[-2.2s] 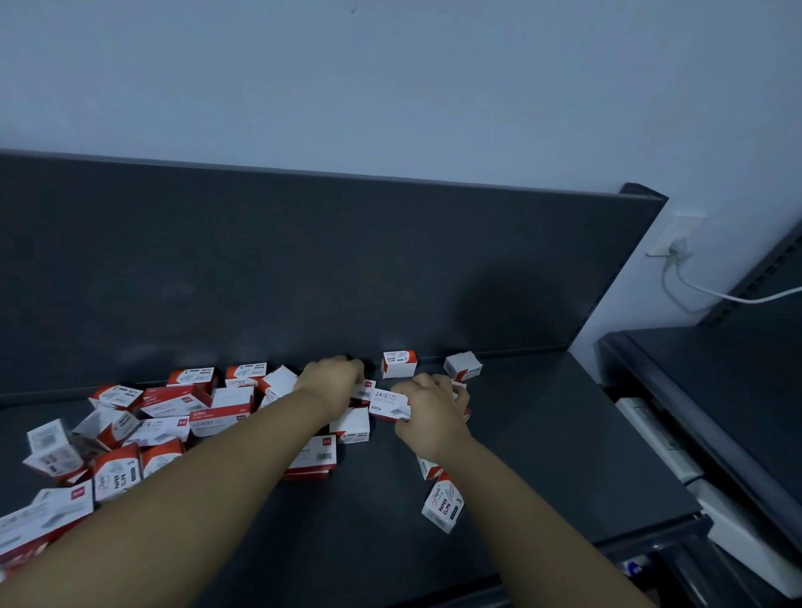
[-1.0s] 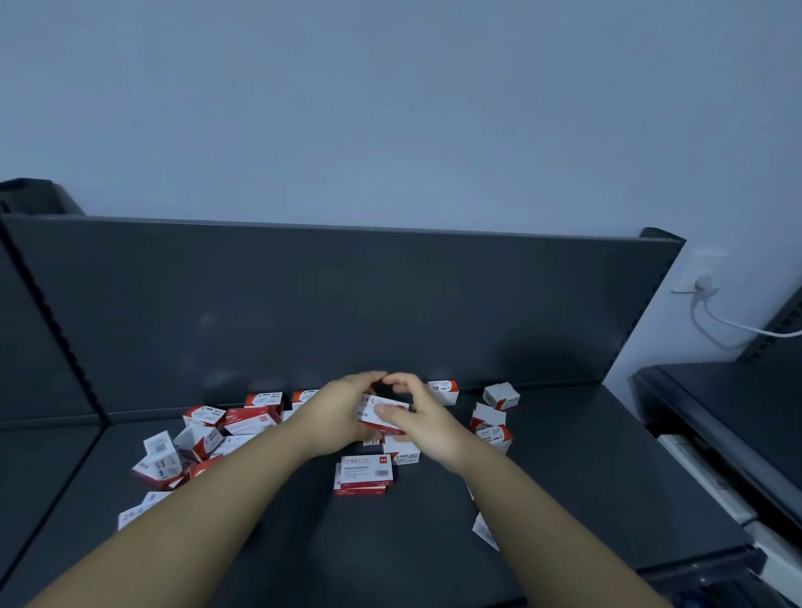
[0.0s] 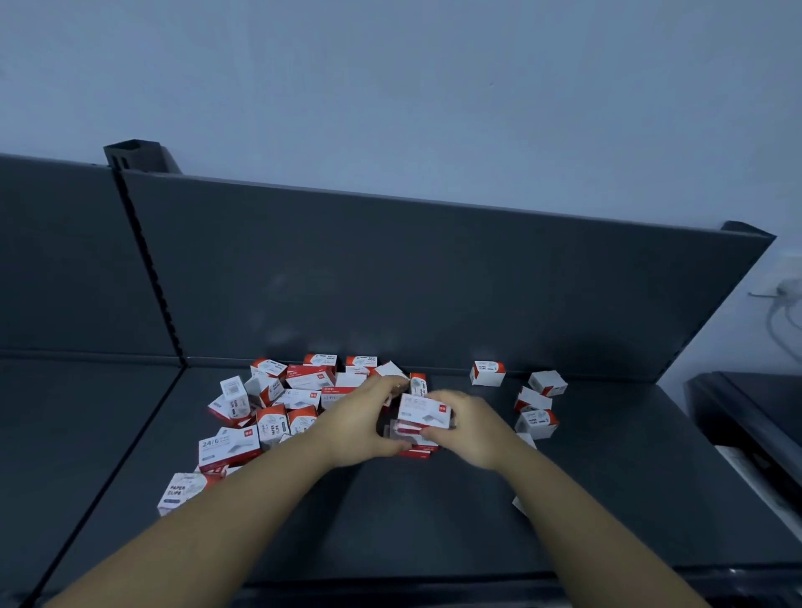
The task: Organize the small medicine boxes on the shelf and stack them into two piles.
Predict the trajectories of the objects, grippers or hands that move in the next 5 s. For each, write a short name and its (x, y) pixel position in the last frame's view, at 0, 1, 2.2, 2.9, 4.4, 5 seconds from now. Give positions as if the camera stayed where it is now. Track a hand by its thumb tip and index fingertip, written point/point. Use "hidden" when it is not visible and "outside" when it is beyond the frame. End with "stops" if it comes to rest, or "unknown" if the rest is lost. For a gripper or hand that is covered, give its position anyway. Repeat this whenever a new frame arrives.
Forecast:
flat red and white staple box: (424, 411) (448, 455) (182, 399) (15, 396) outside outside
flat red and white staple box: (417, 427) (445, 471) hidden hidden hidden hidden
stack of red and white staple boxes: (411, 444) (391, 441) (97, 409) outside outside outside
left hand: (412, 441)/(411, 382) (390, 459)/(388, 420) (93, 430)/(96, 400) outside outside outside
right hand: (421, 432)/(419, 405) (444, 474)/(438, 431) (160, 423)/(166, 396) outside outside outside

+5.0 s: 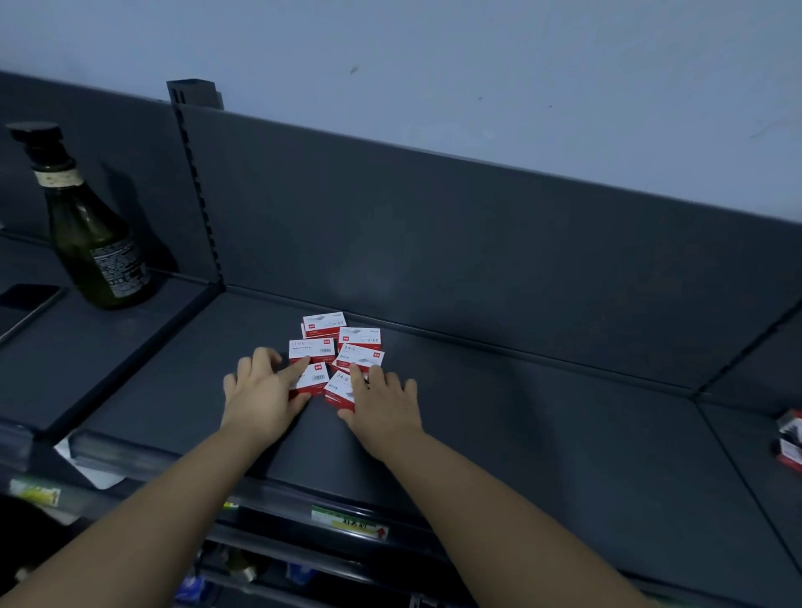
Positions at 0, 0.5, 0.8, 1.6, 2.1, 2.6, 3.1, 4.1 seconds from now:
left hand: (309, 390)/(305, 352) (375, 379)/(373, 333) (437, 401)/(431, 349) (782, 524)/(743, 446) outside outside outside outside
right hand: (341, 404)/(357, 360) (436, 376)/(449, 336) (506, 402)/(513, 355) outside outside outside outside outside

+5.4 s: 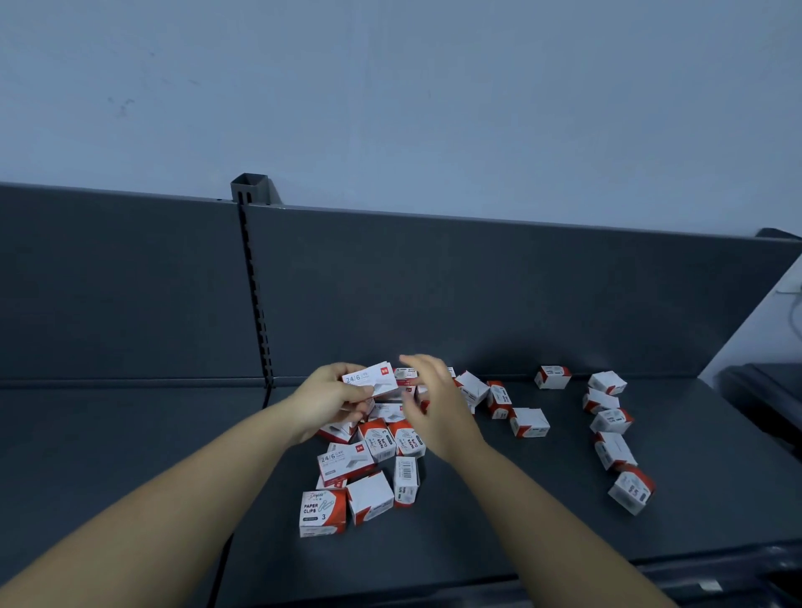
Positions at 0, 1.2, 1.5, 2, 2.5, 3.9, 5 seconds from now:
flat red and white staple box: (371, 379) (332, 381) (328, 383) (335, 384) (337, 387) (254, 431) (130, 447)
flat red and white staple box: hidden (392, 390) (387, 390) (386, 391) (398, 412) (382, 378) (228, 416)
left hand: (370, 394)/(372, 381) (332, 389)/(330, 365) (329, 391)/(328, 366) (336, 394)/(336, 367) (339, 396)/(335, 372) (252, 437)/(247, 416) (129, 461)/(131, 427)
right hand: (403, 391)/(399, 357) (401, 397)/(398, 382) (404, 400)/(394, 373) (413, 403)/(388, 373) (398, 434)/(400, 413) (368, 393)/(382, 368) (207, 436)/(217, 414)

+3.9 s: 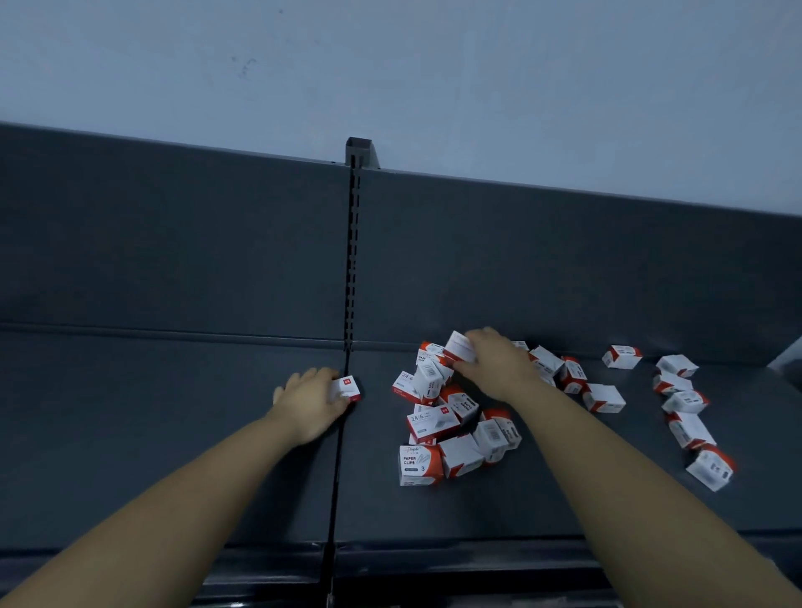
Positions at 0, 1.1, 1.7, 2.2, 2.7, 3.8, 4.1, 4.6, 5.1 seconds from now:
flat red and white staple box: (345, 389) (249, 394) (136, 399) outside outside outside outside outside outside
flat red and white staple box: (460, 347) (322, 375) (207, 378) (21, 386) outside outside outside outside outside
left hand: (345, 393)/(336, 375) (251, 406)/(248, 375) (139, 422)/(145, 387) outside outside outside outside outside outside
right hand: (454, 360)/(464, 337) (316, 389)/(319, 370) (199, 393)/(213, 370) (8, 402)/(47, 381) outside outside outside outside outside

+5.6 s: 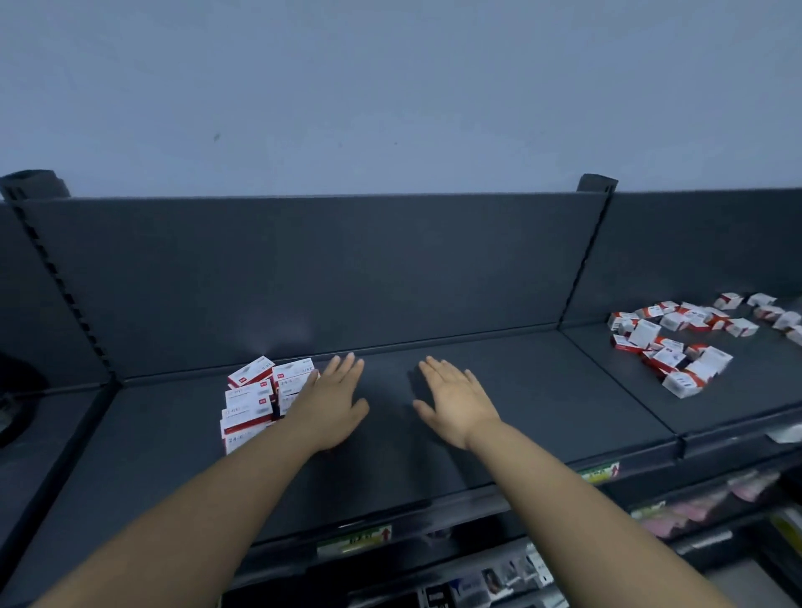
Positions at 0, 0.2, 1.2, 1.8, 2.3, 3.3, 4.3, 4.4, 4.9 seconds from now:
flat red and white staple box: (665, 359) (665, 359) (665, 359) (665, 359) (665, 359) (665, 359) (669, 360) (673, 360) (686, 345)
orange and white paper clip box: hidden hidden (663, 343) (663, 343) (663, 343) (663, 343) (663, 343) (663, 343) (684, 332)
mostly white paper clip box: (644, 333) (644, 333) (644, 333) (644, 333) (644, 333) (724, 320) outside stops
left hand: (362, 395)/(359, 353) (404, 376)/(400, 337) (613, 372)/(604, 338) (636, 358)/(633, 331) (634, 352)/(622, 321) (631, 353)/(620, 331) (655, 346)/(645, 342) (654, 346)/(645, 343) (659, 360)/(636, 342)
right hand: (414, 395)/(423, 355) (458, 385)/(466, 344) (643, 387)/(644, 354) (686, 370)/(695, 350) (679, 350)/(661, 340) (700, 334)/(692, 318) (684, 361)/(663, 349) (685, 359)/(672, 352) (690, 347)/(689, 340)

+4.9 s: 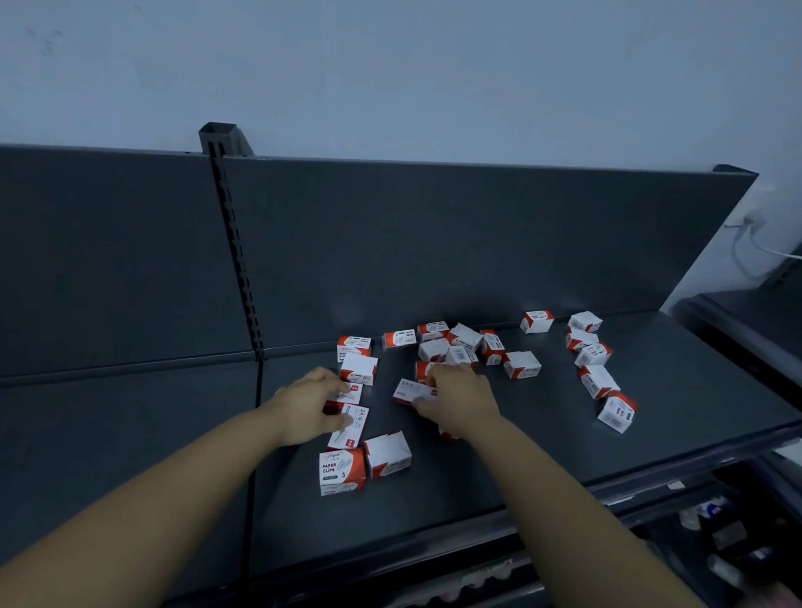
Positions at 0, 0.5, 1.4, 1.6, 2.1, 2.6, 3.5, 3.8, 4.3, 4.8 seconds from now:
flat red and white staple box: (415, 392) (408, 395) (351, 409) (357, 410) (374, 420) stops
flat red and white staple box: (348, 426) (351, 418) (338, 423) (348, 425) (372, 431) stops
orange and white paper clip box: (434, 419) (434, 419) (434, 419) (434, 419) (434, 419) (468, 429) (452, 432) stops
orange and white paper clip box: (412, 403) (412, 403) (412, 403) (412, 403) (412, 403) (467, 397) (459, 396) (464, 396) (449, 398) (449, 398)
mostly white paper clip box: (459, 356) (459, 356) (459, 356) (459, 356) (459, 356) (459, 356) (459, 356) (459, 356) (442, 363) (439, 364)
left hand: (351, 419)/(349, 385) (368, 432)/(343, 393) (366, 433)/(345, 420) (372, 433)/(344, 413) (364, 433)/(359, 408) (365, 431)/(357, 405) (362, 429)/(360, 394) stops
right hand: (411, 399)/(427, 384) (412, 401)/(418, 380) (370, 416)/(341, 389) (375, 421)/(352, 392) (398, 416)/(396, 402) (479, 387)/(472, 378) (444, 439)/(444, 410) (459, 382)/(459, 368) (465, 380)/(448, 369) (455, 364)/(485, 337)

